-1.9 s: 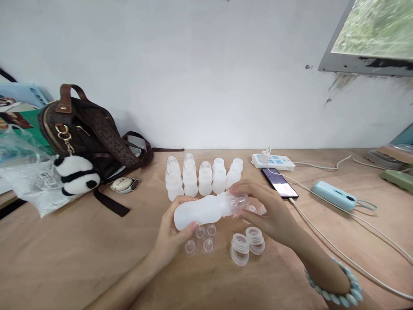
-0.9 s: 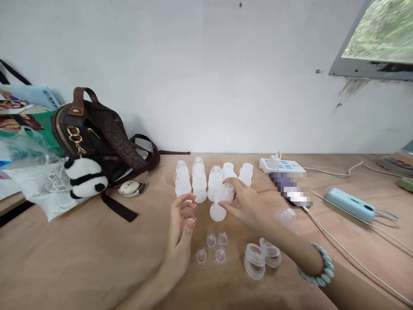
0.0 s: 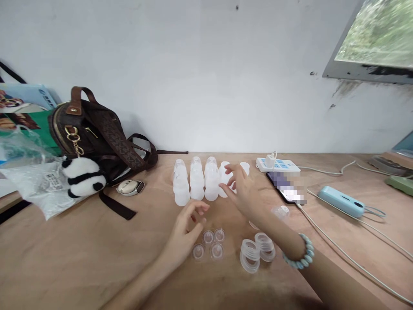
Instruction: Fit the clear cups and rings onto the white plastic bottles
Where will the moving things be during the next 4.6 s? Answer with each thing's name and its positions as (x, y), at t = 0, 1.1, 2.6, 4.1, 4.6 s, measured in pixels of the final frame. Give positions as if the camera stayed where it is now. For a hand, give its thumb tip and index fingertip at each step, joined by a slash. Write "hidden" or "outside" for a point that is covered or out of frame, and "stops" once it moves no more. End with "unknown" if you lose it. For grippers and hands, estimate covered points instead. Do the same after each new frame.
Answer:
translucent screw ring: (250, 251) (230, 216) (219, 231) (219, 226) (232, 172)
clear silicone nipple: (208, 237) (208, 218) (223, 229) (224, 225) (234, 170)
left hand: (203, 221)/(209, 212) (214, 221)/(211, 215) (225, 231)/(218, 226) (221, 222)/(220, 214) (216, 217)/(214, 210)
right hand: (222, 183)/(223, 175) (235, 226)/(236, 225) (226, 225)/(230, 231) (219, 234)/(215, 215) (233, 175)/(226, 167)

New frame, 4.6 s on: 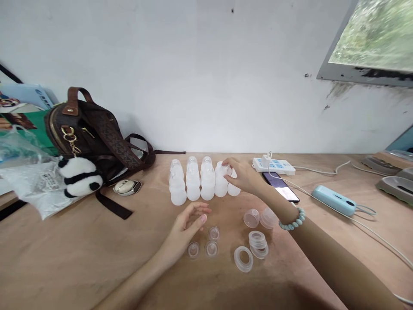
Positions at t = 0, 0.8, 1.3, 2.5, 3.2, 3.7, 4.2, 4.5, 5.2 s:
white plastic bottle: (221, 183) (214, 207) (207, 210) (206, 212) (212, 208) (209, 205) (212, 210) stops
translucent screw ring: (227, 171) (234, 195) (229, 205) (229, 209) (235, 205) (232, 200) (234, 206) (233, 204) (234, 207)
clear silicone nipple: (229, 170) (239, 191) (235, 203) (235, 208) (240, 203) (238, 199) (240, 204) (240, 202) (241, 205)
left hand: (210, 215)/(209, 209) (212, 220)/(207, 201) (196, 200)/(204, 212) unknown
right hand: (228, 175)/(222, 167) (229, 203)/(235, 189) (228, 212)/(226, 198) (230, 214)/(227, 203) (233, 200)/(231, 198) (233, 203)/(234, 198) (236, 201)/(232, 190) (234, 210)/(230, 192) (231, 209)/(229, 201)

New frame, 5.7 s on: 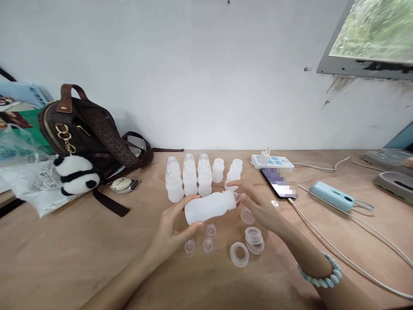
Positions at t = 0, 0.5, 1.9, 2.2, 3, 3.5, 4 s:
white plastic bottle: (206, 207) (199, 198) (212, 207) (221, 186) (217, 181) stops
clear dome cup: (248, 214) (238, 201) (240, 190) (230, 178) (219, 168) stops
translucent screw ring: (230, 200) (219, 187) (231, 195) (227, 181) (218, 172) stops
translucent screw ring: (253, 235) (253, 235) (253, 235) (253, 235) (253, 235) (230, 208) (212, 227)
clear silicone nipple: (237, 198) (226, 184) (239, 190) (230, 177) hidden hidden hidden
left hand: (198, 220)/(197, 199) (192, 206)/(190, 194) (204, 224)/(198, 195) (195, 218)/(192, 195) (204, 221)/(209, 229) (206, 222)/(214, 233) (204, 229)/(209, 214)
right hand: (235, 192)/(228, 190) (237, 202)/(238, 199) (227, 200)/(236, 182) (224, 186)/(223, 170) (240, 203)/(236, 200) (230, 220)/(226, 214) (213, 225)/(212, 227)

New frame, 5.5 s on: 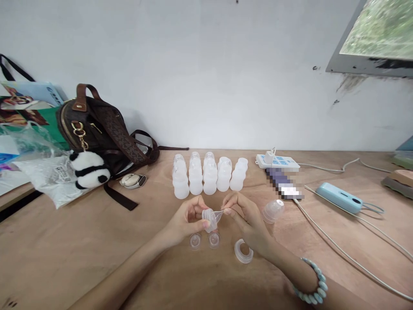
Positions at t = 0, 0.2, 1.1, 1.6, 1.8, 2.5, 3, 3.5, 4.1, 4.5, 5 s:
white plastic bottle: (224, 160) (224, 160) (224, 162) (250, 146) (221, 200) (219, 227) (206, 207) (206, 212) stops
translucent screw ring: (208, 220) (209, 218) (203, 202) (200, 198) (201, 203) (222, 226) (233, 204) (230, 212) (230, 211) (230, 211) (229, 214)
clear silicone nipple: (217, 216) (217, 214) (205, 200) (201, 194) (201, 200) (222, 221) (239, 203) (237, 210) (237, 209) (237, 211) (236, 214)
left hand: (212, 225)/(205, 215) (211, 221)/(207, 214) (205, 204)/(211, 195) (198, 199)/(207, 191) (194, 203)/(210, 193) (217, 231)/(226, 222) (203, 198)/(205, 198) (210, 213)/(209, 206) (209, 214)/(209, 206) (210, 213)/(209, 206) (208, 209)/(206, 205)
right hand: (227, 207)/(229, 214) (226, 209)/(229, 217) (228, 161)/(223, 163) (262, 152)/(264, 138) (234, 199)/(232, 186) (214, 245)/(212, 213) (232, 210)/(231, 193) (226, 211)/(228, 203) (231, 207)/(228, 215) (231, 205)/(224, 198) (227, 215)/(224, 202)

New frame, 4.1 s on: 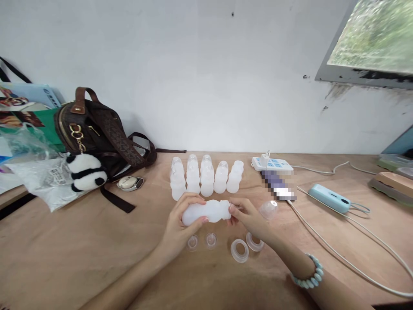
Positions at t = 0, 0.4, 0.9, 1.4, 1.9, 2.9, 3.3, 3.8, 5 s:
white plastic bottle: (204, 213) (204, 213) (202, 213) (201, 212) (208, 219) (202, 205) (202, 210) (198, 210) (218, 202)
clear dome cup: (270, 208) (270, 208) (270, 208) (270, 208) (270, 208) (266, 183) (235, 202) (236, 203) (231, 191)
translucent screw ring: (226, 210) (226, 211) (225, 214) (225, 214) (230, 213) (222, 197) (225, 204) (222, 205) (227, 195)
clear silicone nipple: (232, 209) (232, 211) (232, 214) (233, 215) (238, 213) (230, 193) (234, 202) (233, 203) (232, 190)
left hand: (206, 214)/(206, 206) (207, 213)/(206, 207) (205, 209)/(203, 205) (205, 212)/(202, 207) (212, 223)/(210, 213) (203, 209)/(201, 202) (203, 213)/(202, 206) (201, 212)/(200, 205) (193, 198)/(202, 196)
right hand: (227, 207)/(225, 215) (227, 205)/(221, 199) (223, 215)/(220, 203) (220, 225)/(224, 210) (225, 219)/(228, 209) (265, 187)/(262, 174) (235, 206)/(227, 196) (237, 208)/(225, 194) (219, 204)/(225, 197)

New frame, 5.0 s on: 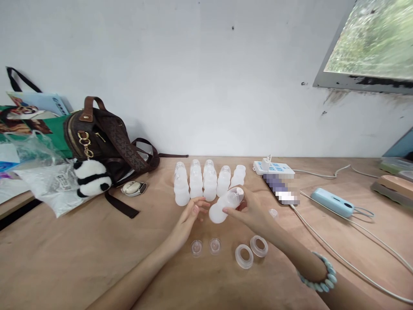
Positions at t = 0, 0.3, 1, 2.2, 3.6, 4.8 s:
white plastic bottle: (223, 208) (228, 201) (223, 188) stops
clear dome cup: (236, 195) (234, 189) (226, 175) (224, 172) stops
translucent screw ring: (231, 200) (231, 193) (225, 180) (224, 177) stops
translucent screw ring: (244, 257) (244, 257) (244, 257) (245, 256) (213, 219) (215, 224)
clear silicone nipple: (197, 247) (197, 247) (197, 247) (197, 247) (216, 217) (222, 222)
left hand: (198, 203)/(206, 201) (197, 201)/(205, 203) (198, 202)/(208, 206) (198, 266)/(202, 245) (220, 226)/(217, 219) (219, 226)/(222, 222)
right hand: (223, 209)/(229, 202) (226, 197)/(233, 195) (225, 193)/(230, 199) (239, 250)/(238, 233) (218, 214)/(220, 218) (214, 237)/(212, 219)

